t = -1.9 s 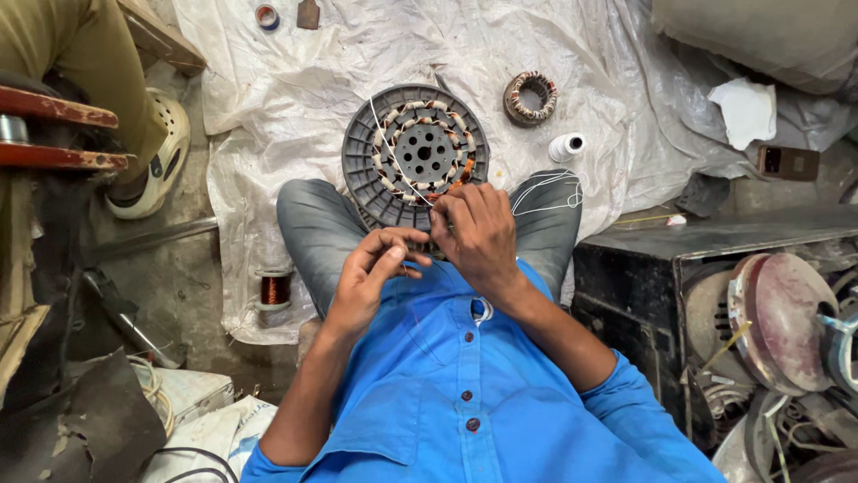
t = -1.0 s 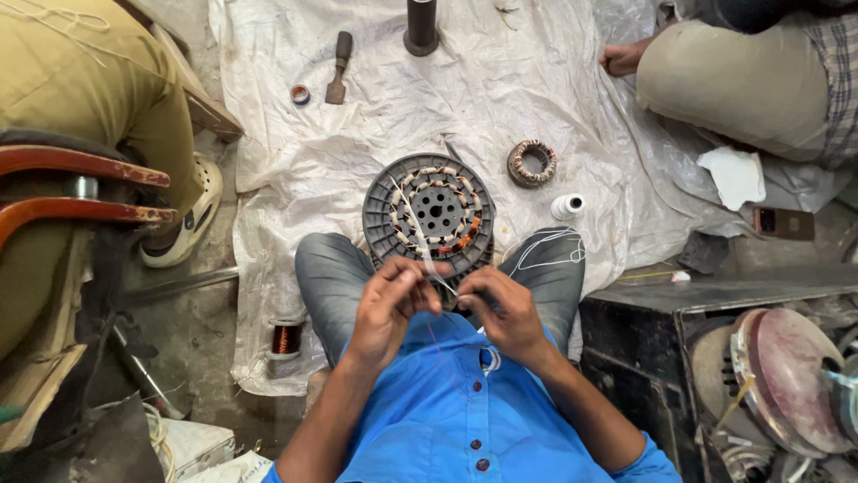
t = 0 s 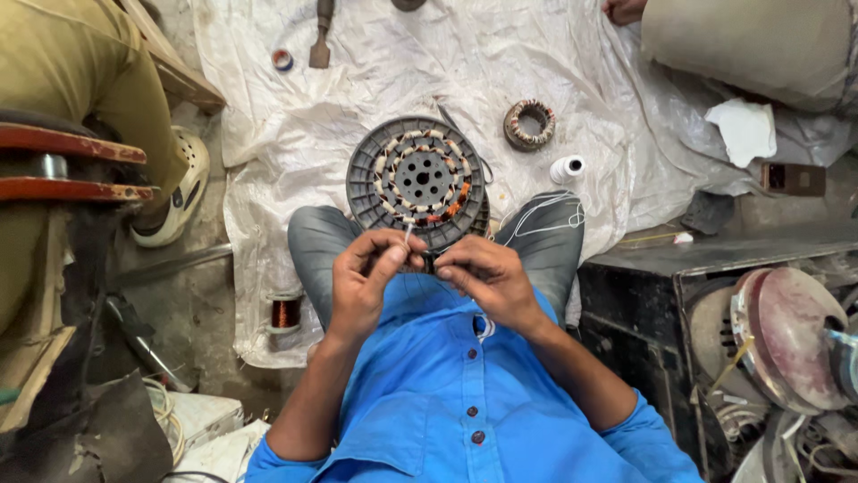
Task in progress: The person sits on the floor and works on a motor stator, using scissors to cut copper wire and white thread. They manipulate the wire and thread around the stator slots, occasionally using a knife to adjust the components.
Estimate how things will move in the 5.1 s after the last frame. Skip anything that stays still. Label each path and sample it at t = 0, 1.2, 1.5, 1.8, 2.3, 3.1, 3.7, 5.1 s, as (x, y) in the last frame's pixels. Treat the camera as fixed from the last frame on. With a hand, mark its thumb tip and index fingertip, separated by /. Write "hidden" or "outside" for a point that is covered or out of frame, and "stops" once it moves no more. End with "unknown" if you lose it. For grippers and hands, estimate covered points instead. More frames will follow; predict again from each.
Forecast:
white thread with copper wire needle: (429, 255) (414, 289) (429, 274) (398, 314) (449, 295) (439, 310) (453, 310) (465, 320)
left hand: (397, 250)/(408, 247) (385, 217)/(393, 215) (372, 215)/(382, 214) (366, 211)/(374, 207) (387, 231)/(372, 209) (444, 361)/(431, 299) (419, 302)/(430, 317) (466, 350)/(456, 332)
right hand: (443, 274)/(438, 264) (422, 308)/(422, 296) (441, 283)/(439, 278) (413, 333)/(406, 326) (470, 296)/(457, 297) (459, 308)/(450, 305) (482, 310)/(479, 301) (466, 331)/(466, 325)

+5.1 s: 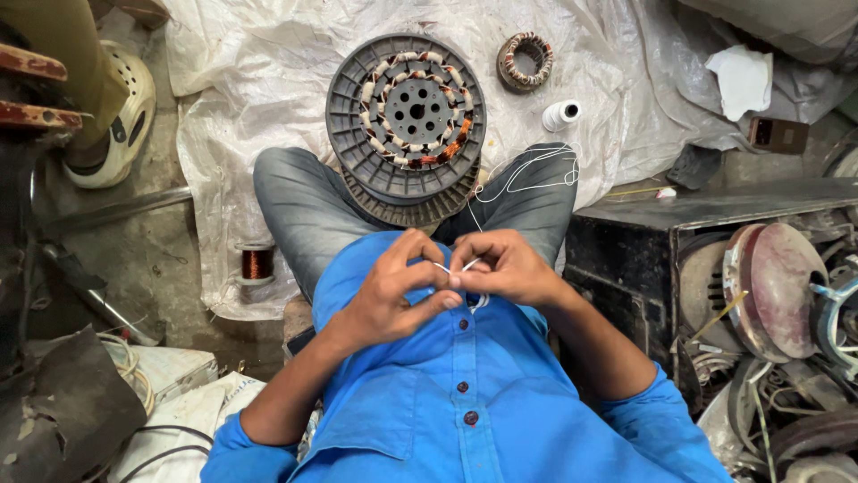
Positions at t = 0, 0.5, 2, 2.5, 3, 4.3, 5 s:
white thread with copper wire needle: (453, 271) (454, 259) (426, 284) (439, 276) (425, 246) (447, 239) (448, 236)
left hand: (454, 303)/(444, 283) (451, 271)/(459, 253) (401, 255)/(403, 251) (444, 319)/(435, 307) (400, 258)/(406, 218) (289, 196)/(306, 192) (283, 210)/(296, 206)
right hand: (453, 283)/(452, 277) (457, 262)/(465, 252) (449, 294)/(429, 286) (439, 264)/(423, 269) (427, 251)/(423, 243) (455, 247)/(456, 234) (454, 237)/(454, 228)

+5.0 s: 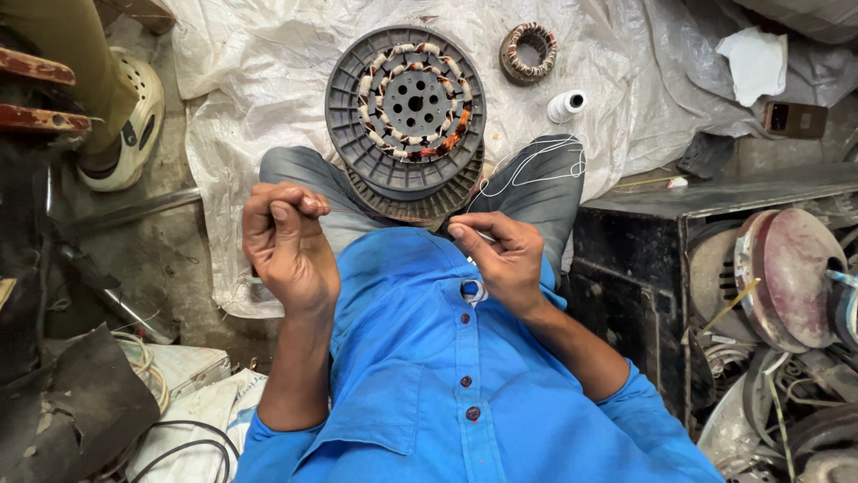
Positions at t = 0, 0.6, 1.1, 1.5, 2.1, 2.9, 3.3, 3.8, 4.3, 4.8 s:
white thread with copper wire needle: (449, 228) (494, 218) (493, 223) (489, 214) (458, 233) (446, 208) (467, 209) (472, 215) (477, 219) (499, 252)
left hand: (281, 207)/(294, 202) (332, 211)/(336, 209) (339, 206)/(339, 219) (336, 210)/(341, 222) (430, 243)/(425, 232) (394, 210)/(408, 219) (416, 187)/(410, 172) (425, 171)/(423, 163) (428, 174)/(422, 165) (457, 315)/(463, 292)
right hand: (455, 229)/(456, 220) (505, 215)/(504, 212) (504, 218)/(508, 220) (491, 209)/(497, 203) (466, 233)/(464, 217) (446, 212)/(453, 204) (491, 211)/(497, 205) (495, 231)/(501, 228) (506, 218)/(511, 215) (529, 288)/(551, 291)

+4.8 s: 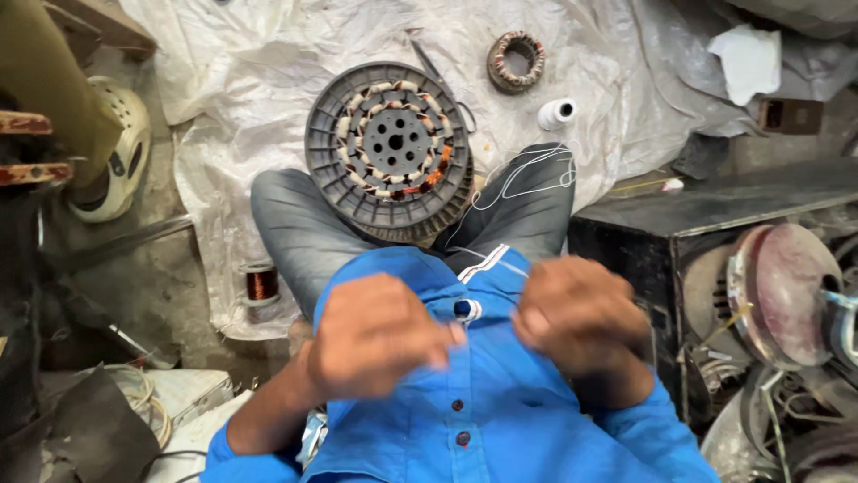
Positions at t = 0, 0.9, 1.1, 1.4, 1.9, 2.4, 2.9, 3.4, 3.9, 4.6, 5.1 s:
large metal scissors: (438, 76) (438, 76) (435, 73) (440, 79) (535, 67) (591, 331) (549, 331) (533, 258) (525, 248) (558, 289) (581, 259)
white thread with copper wire needle: (499, 263) (524, 310) stops
large round stator with copper windings: (395, 141) (385, 162) (388, 150) (388, 145) (392, 138) (420, 134) (414, 146) stops
left hand: (444, 357)/(449, 335) (414, 222)/(386, 166) (419, 208)/(382, 151) (418, 202)/(384, 153) (429, 188)/(393, 139) (440, 192)/(417, 159) (446, 211)/(433, 135) (450, 199)/(413, 102) (464, 205)/(423, 120) (461, 244)/(456, 226) (447, 210)/(433, 179)
right hand: (517, 325)/(538, 329) (446, 121)/(454, 115) (434, 120)/(449, 102) (443, 123)/(454, 111) (517, 122)/(532, 89) (513, 263)/(514, 223) (508, 265)/(507, 225) (519, 266)/(516, 222) (517, 257)/(522, 217) (509, 272)/(506, 236) (513, 243)/(506, 203)

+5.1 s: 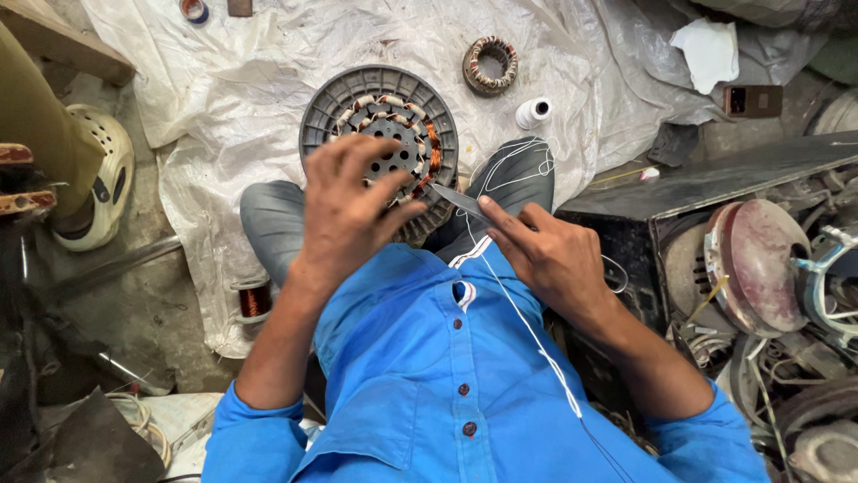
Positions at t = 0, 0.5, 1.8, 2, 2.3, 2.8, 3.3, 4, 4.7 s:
large metal scissors: (507, 225) (505, 219) (484, 229) (483, 228) (483, 228) (486, 234) (492, 224) (479, 239) (476, 237)
left hand: (420, 210)/(402, 179) (425, 203)/(420, 180) (419, 199)/(417, 185) (419, 199)/(415, 185) (418, 201)/(408, 170) (423, 203)/(413, 176) (422, 201)/(418, 182) (420, 197)/(418, 180) (408, 208)/(405, 193)
right hand: (490, 238)/(479, 199) (489, 233)/(475, 192) (467, 238)/(462, 199) (462, 234)/(459, 195) (464, 236)/(460, 197) (475, 246)/(463, 203) (486, 246)/(467, 198) (462, 245)/(456, 201) (464, 244)/(451, 203)

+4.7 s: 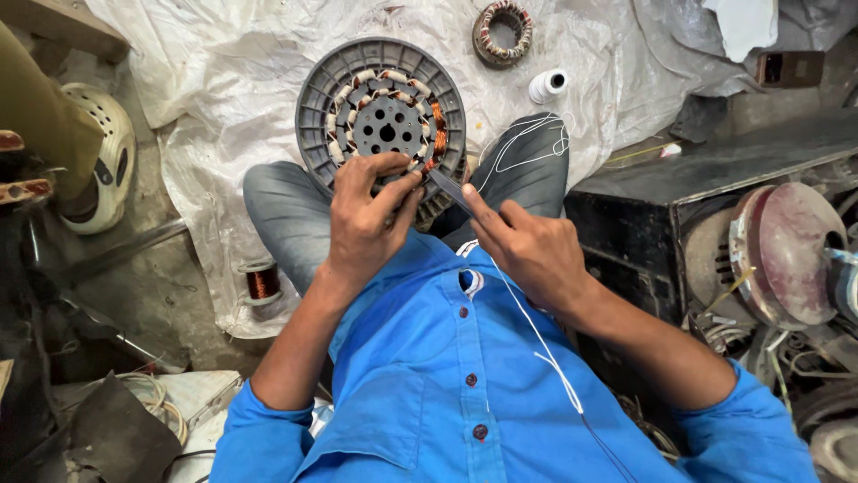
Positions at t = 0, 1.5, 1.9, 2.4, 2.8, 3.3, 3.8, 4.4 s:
large metal scissors: (488, 221) (512, 139) (512, 116) (515, 108) (498, 90) (485, 85) (477, 77) (488, 72)
large round stator with copper windings: (387, 131) (378, 154) (382, 158) (398, 153) stops
left hand: (417, 190)/(413, 174) (386, 223)/(390, 204) (391, 226)/(372, 186) (373, 214)/(375, 177) (368, 215)/(375, 179) (368, 213)/(372, 177) stops
right hand: (475, 228)/(463, 185) (494, 172)/(453, 158) (466, 169)/(419, 169) (463, 157)/(421, 159) (448, 154)/(402, 162) (432, 171)/(405, 158) (433, 174)/(409, 163) (431, 174)/(406, 157)

